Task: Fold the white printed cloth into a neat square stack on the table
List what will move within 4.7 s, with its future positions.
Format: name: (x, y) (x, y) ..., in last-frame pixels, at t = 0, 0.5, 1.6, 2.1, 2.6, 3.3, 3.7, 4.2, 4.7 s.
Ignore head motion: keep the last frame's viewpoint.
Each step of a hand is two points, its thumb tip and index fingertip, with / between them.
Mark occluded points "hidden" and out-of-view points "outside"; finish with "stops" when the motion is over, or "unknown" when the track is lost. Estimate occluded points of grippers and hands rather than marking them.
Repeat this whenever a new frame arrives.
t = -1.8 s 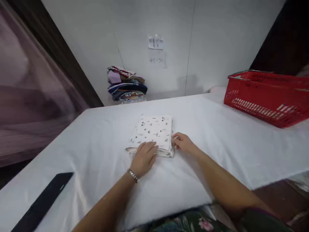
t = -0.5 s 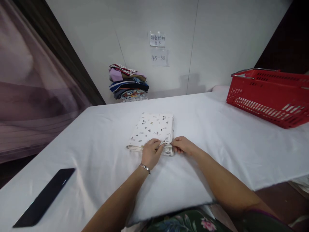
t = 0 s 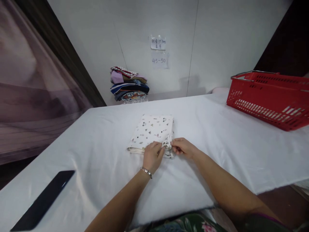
left hand: (163, 147)/(164, 150) (166, 150)/(166, 143) (161, 145)/(163, 142) (160, 146)/(163, 141) (163, 147)/(166, 143) (162, 147)/(165, 143) (164, 149)/(166, 149) (161, 149)/(165, 145) (137, 151)/(141, 139)
right hand: (170, 144)/(174, 147) (170, 143)/(173, 146) (167, 150)/(168, 149) (169, 151)/(168, 152) (173, 150)/(173, 151) (169, 146)/(170, 148) (166, 142)/(172, 144) (168, 145)/(171, 143) (169, 144)/(172, 144)

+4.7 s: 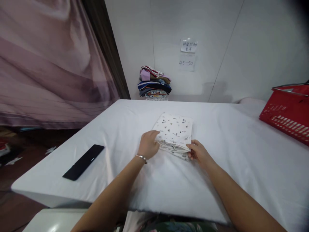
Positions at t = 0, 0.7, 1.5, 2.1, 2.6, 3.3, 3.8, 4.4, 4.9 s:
left hand: (156, 143)/(161, 133) (153, 139)/(154, 135) (150, 137)/(149, 133) (148, 141)/(147, 139) (168, 152)/(171, 141) (165, 152)/(171, 142) (165, 153)/(170, 142) (166, 156)/(170, 143) (150, 133)/(150, 131)
right hand: (187, 145)/(190, 145) (186, 145)/(188, 145) (187, 147)/(190, 146) (186, 150)/(188, 148) (187, 151)/(191, 152) (172, 149)/(177, 136) (177, 123)/(184, 118) (174, 127)/(180, 121) (190, 134)/(196, 131)

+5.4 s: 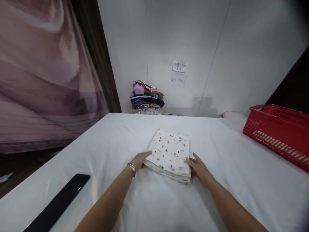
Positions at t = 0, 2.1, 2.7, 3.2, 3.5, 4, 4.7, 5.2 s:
white printed cloth: (168, 153) (155, 151) (155, 148) stops
left hand: (153, 151)/(151, 157) (134, 135)/(130, 137) (170, 172)/(171, 160) (178, 157)/(177, 151) (175, 152)/(174, 153) (173, 149)/(172, 153) (173, 149)/(173, 147) (175, 153)/(176, 150)
right hand: (187, 159)/(192, 153) (171, 139)/(175, 136) (178, 146)/(180, 142) (183, 150)/(182, 146) (182, 152)/(181, 146) (183, 152)/(181, 149) (181, 149)/(180, 151) (182, 149)/(181, 151)

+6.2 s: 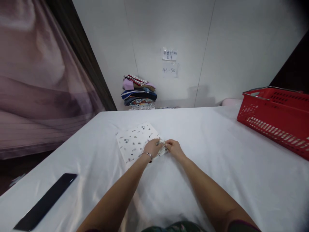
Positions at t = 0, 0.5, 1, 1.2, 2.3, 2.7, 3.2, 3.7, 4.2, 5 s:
left hand: (162, 144)/(160, 146) (162, 145)/(162, 145) (162, 146)/(162, 147) (162, 146)/(162, 147) (161, 143)/(160, 143) (161, 143)/(160, 143) (162, 145)/(162, 145) (157, 136)/(156, 143) (164, 148)/(164, 145) (159, 138)/(156, 140)
right hand: (165, 144)/(165, 146) (166, 143)/(166, 145) (166, 142)/(165, 145) (165, 141)/(164, 144) (166, 143)/(167, 140) (167, 143)/(167, 140) (166, 143)/(167, 140) (166, 143)/(168, 140) (167, 143)/(168, 140) (170, 140)/(170, 142)

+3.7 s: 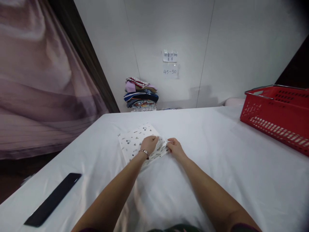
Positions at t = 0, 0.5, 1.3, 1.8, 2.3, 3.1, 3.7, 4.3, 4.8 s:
left hand: (158, 137)/(157, 144) (165, 148)/(164, 146) (160, 138)/(157, 141) (162, 141)/(160, 143) (162, 142)/(161, 142) (163, 143)/(162, 143) (165, 149)/(164, 145) (160, 143)/(159, 135) (160, 143)/(159, 135)
right hand: (167, 144)/(168, 141) (168, 144)/(169, 140) (171, 141)/(171, 143) (167, 146)/(170, 150) (165, 147)/(167, 152) (166, 144)/(167, 146) (166, 144)/(166, 147) (168, 147)/(172, 150) (169, 149)/(171, 149)

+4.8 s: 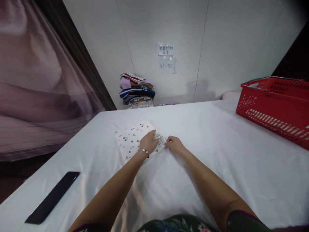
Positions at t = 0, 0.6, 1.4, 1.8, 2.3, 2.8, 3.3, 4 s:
left hand: (156, 139)/(155, 131) (158, 140)/(158, 134) (163, 145)/(160, 139) (158, 141)/(157, 136) (159, 142)/(158, 136) (161, 143)/(161, 139) (165, 149)/(164, 141) (133, 175)/(133, 158)
right hand: (166, 144)/(168, 144) (165, 142)/(166, 138) (166, 140)/(166, 137) (166, 138)/(167, 141) (166, 144)/(167, 144) (164, 140)/(164, 136) stops

